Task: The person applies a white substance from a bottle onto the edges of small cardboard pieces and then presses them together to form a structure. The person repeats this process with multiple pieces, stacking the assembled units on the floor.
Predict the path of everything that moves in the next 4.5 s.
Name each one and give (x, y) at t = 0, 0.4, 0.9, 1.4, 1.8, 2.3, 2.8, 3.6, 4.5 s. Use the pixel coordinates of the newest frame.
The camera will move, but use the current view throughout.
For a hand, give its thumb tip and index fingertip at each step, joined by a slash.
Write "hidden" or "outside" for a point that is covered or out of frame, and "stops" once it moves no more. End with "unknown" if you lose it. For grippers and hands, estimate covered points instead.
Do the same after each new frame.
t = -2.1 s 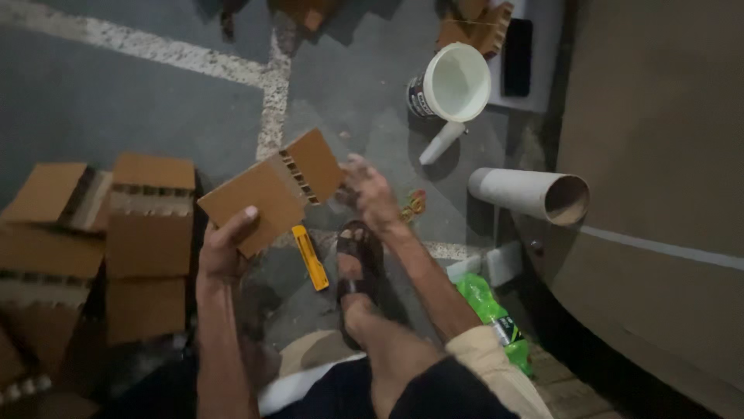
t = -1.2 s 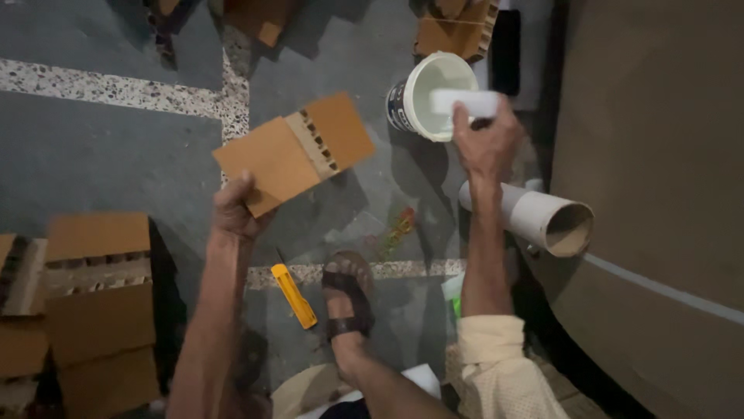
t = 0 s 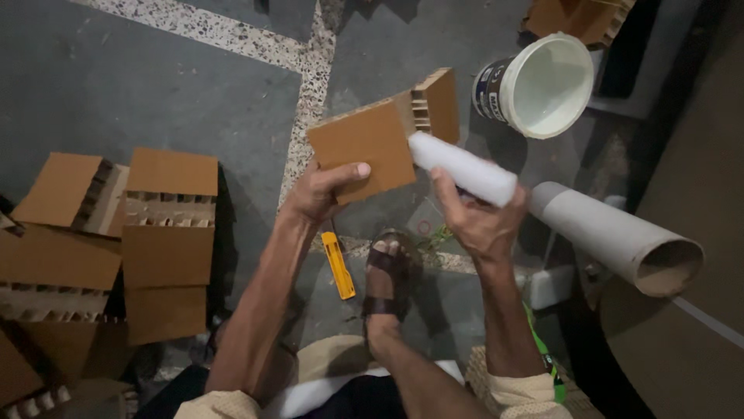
white foam applicator stick: (463, 169) (492, 136) (450, 199) (457, 138) (471, 213) (439, 212) (432, 225) (596, 94) (481, 204)
notched honeycomb cardboard piece: (386, 140) (383, 170) (374, 164) (368, 164) (373, 154) (370, 165) (369, 148) (357, 152) (398, 141)
left hand: (365, 169)/(377, 139) (361, 195)/(373, 161) (350, 195)/(361, 164) (349, 193)/(358, 162) (338, 188)/(347, 159) (341, 199)/(351, 167) (336, 181)/(348, 150) (343, 172)/(345, 143) (394, 166)/(396, 149)
right hand: (439, 179)/(458, 170) (457, 140)/(489, 120) (431, 205)/(445, 196) (436, 150)/(448, 143) (452, 216)/(473, 201) (414, 218)/(448, 192) (421, 226)/(434, 220) (574, 99)/(594, 96) (456, 205)/(481, 198)

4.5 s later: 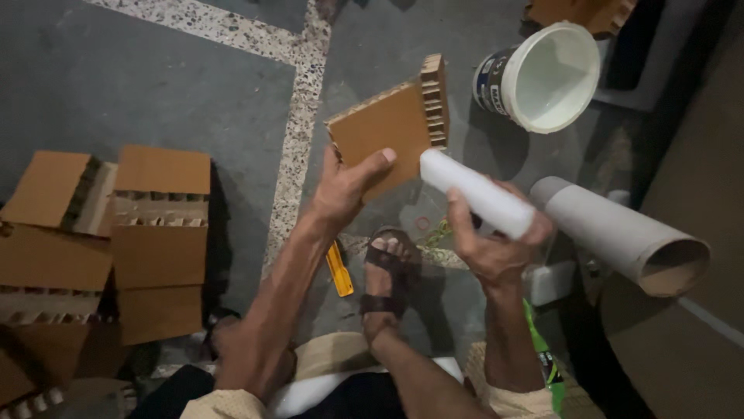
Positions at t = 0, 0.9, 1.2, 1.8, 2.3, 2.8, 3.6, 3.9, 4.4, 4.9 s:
white foam applicator stick: (477, 193) (448, 179) (478, 191) (485, 192) (554, 62) (636, 88) (455, 201) (436, 221) (430, 220) (438, 175)
notched honeycomb cardboard piece: (393, 130) (388, 140) (382, 142) (348, 118) (337, 95) stops
notched honeycomb cardboard piece: (162, 216) (162, 216) (162, 216) (162, 216) (162, 216) (165, 184) (344, 189) (327, 210) (322, 200) (332, 214)
left hand: (389, 156)/(391, 138) (386, 170)/(355, 156) (376, 168)/(352, 143) (337, 154)/(308, 125) (220, 232)/(117, 222) (207, 220)/(143, 200) (340, 242)/(342, 216) (274, 228)/(322, 178) (323, 248)/(332, 218) (326, 256)/(337, 218)
right hand: (452, 194)/(478, 186) (434, 184)/(450, 173) (470, 192)/(459, 191) (467, 200)/(467, 191) (538, 72)/(564, 63) (627, 89)/(621, 101) (440, 199)/(452, 202) (434, 209)/(418, 230) (425, 220)/(404, 229) (409, 193)/(453, 170)

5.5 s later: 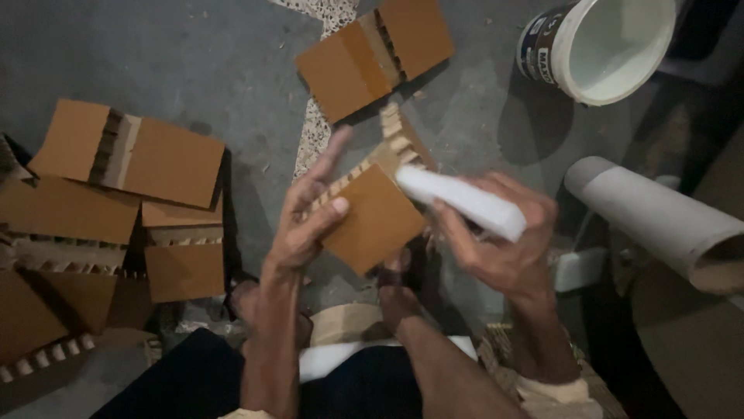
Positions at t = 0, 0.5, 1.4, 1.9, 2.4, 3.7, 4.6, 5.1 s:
white foam applicator stick: (460, 201) (466, 180) (457, 241) (452, 213) (444, 196) (497, 200) (699, 51) (701, 24)
notched honeycomb cardboard piece: (374, 198) (382, 204) (371, 177) (377, 173) (367, 172) outside stops
notched honeycomb cardboard piece: (128, 152) (128, 152) (128, 152) (128, 152) (128, 152) (128, 152) (122, 137) (174, 127)
left hand: (343, 205)/(344, 137) (347, 216)/(338, 128) (355, 173)/(332, 128) (378, 188)/(380, 157) (370, 184)/(370, 150) (219, 121)/(77, 107) (202, 195)/(107, 130) (214, 191)/(155, 138)
right hand: (439, 207)/(444, 195) (444, 194)/(455, 173) (431, 237)/(430, 247) (431, 210)/(444, 182) (417, 200)/(415, 194) (472, 203)/(491, 195) (670, 68)/(709, 62) (682, 41)/(700, 32)

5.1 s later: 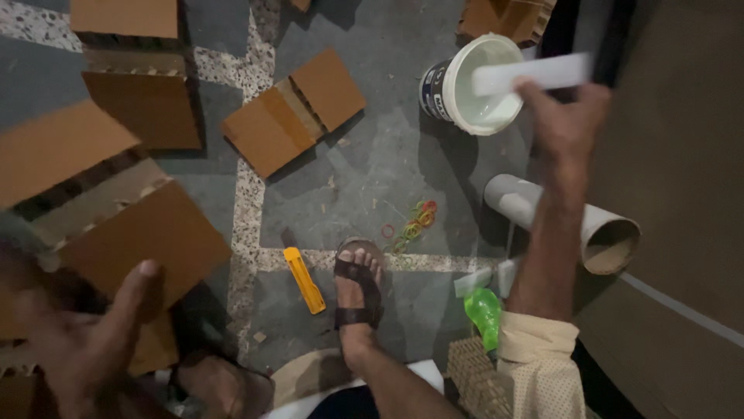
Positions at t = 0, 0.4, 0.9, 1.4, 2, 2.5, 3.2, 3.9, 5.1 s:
white foam applicator stick: (531, 74) (497, 130) (395, 219) (398, 223) (390, 240) (407, 260) (352, 202) (348, 203) (511, 157)
notched honeycomb cardboard piece: (102, 212) (211, 181) (302, 199) (310, 224) (298, 229) (289, 212) (310, 220) (298, 211) (52, 141)
left hand: (149, 265)/(84, 225) (165, 233)/(157, 232) (276, 234)/(259, 206) (296, 252)/(303, 221) (283, 259)/(291, 226) (271, 237)/(275, 208) (313, 236)/(306, 217) (300, 235)/(306, 218) (193, 294)/(86, 272)
right hand: (522, 87)/(533, 80) (506, 122)/(503, 131) (385, 231)/(407, 211) (391, 218)/(372, 227) (366, 250)/(364, 244) (383, 263)/(374, 270) (329, 207)/(337, 193) (317, 205)/(320, 211) (487, 175)/(556, 167)

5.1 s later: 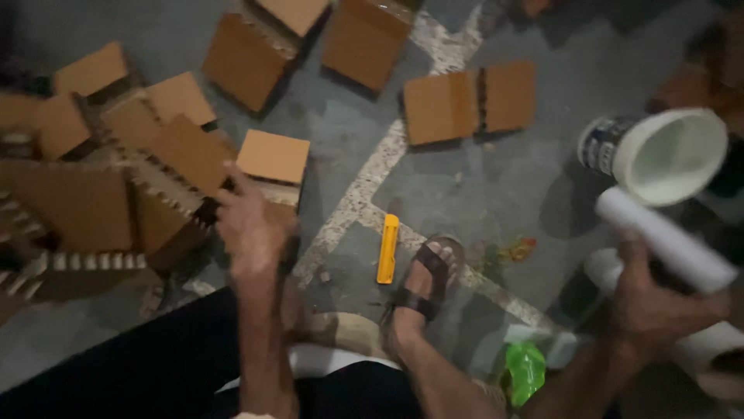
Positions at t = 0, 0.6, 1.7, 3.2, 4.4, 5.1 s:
white foam applicator stick: (665, 239) (688, 165) (606, 257) (570, 285) (512, 245) (509, 286)
notched honeycomb cardboard piece: (270, 180) (418, 216) (439, 197) (434, 205) (439, 207) (434, 200)
left hand: (294, 220)/(228, 161) (359, 192)/(366, 169) (405, 203)/(411, 183) (400, 226)/(414, 200) (438, 227)/(427, 201) (434, 219)/(439, 204)
right hand: (627, 244)/(715, 271) (674, 171)/(703, 165) (607, 262)/(623, 264) (534, 269)/(540, 269) (486, 240)/(499, 229) (497, 277)/(505, 269)

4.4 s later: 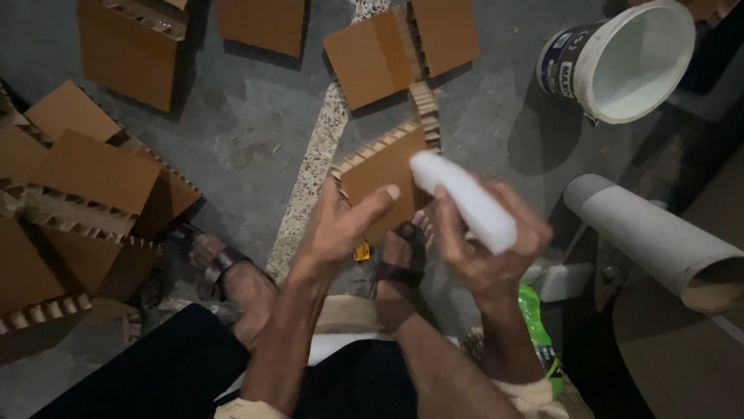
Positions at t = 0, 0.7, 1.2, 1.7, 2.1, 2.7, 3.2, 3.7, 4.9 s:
white foam applicator stick: (463, 200) (467, 244) (475, 216) (487, 226) (607, 148) (657, 88) (675, 77) (688, 74) (505, 147)
notched honeycomb cardboard piece: (393, 169) (385, 162) (390, 159) (505, 2) outside stops
notched honeycomb cardboard piece: (79, 207) (79, 207) (79, 207) (79, 207) (79, 207) (89, 197) (143, 189) (277, 147) (372, 109)
left hand: (390, 192)/(378, 165) (381, 186)/(386, 167) (387, 184)/(392, 162) (434, 104)/(382, 64) (188, 157)/(186, 161) (129, 185)/(162, 173) (222, 181)/(201, 158) (328, 177)/(310, 153) (411, 198)/(403, 179)
right hand: (435, 199)/(446, 186) (454, 237)/(460, 227) (455, 217)/(462, 210) (470, 222)/(487, 211) (580, 167)/(655, 170) (628, 106)/(673, 89) (660, 93)/(691, 81) (678, 82)/(705, 70) (516, 154)/(516, 150)

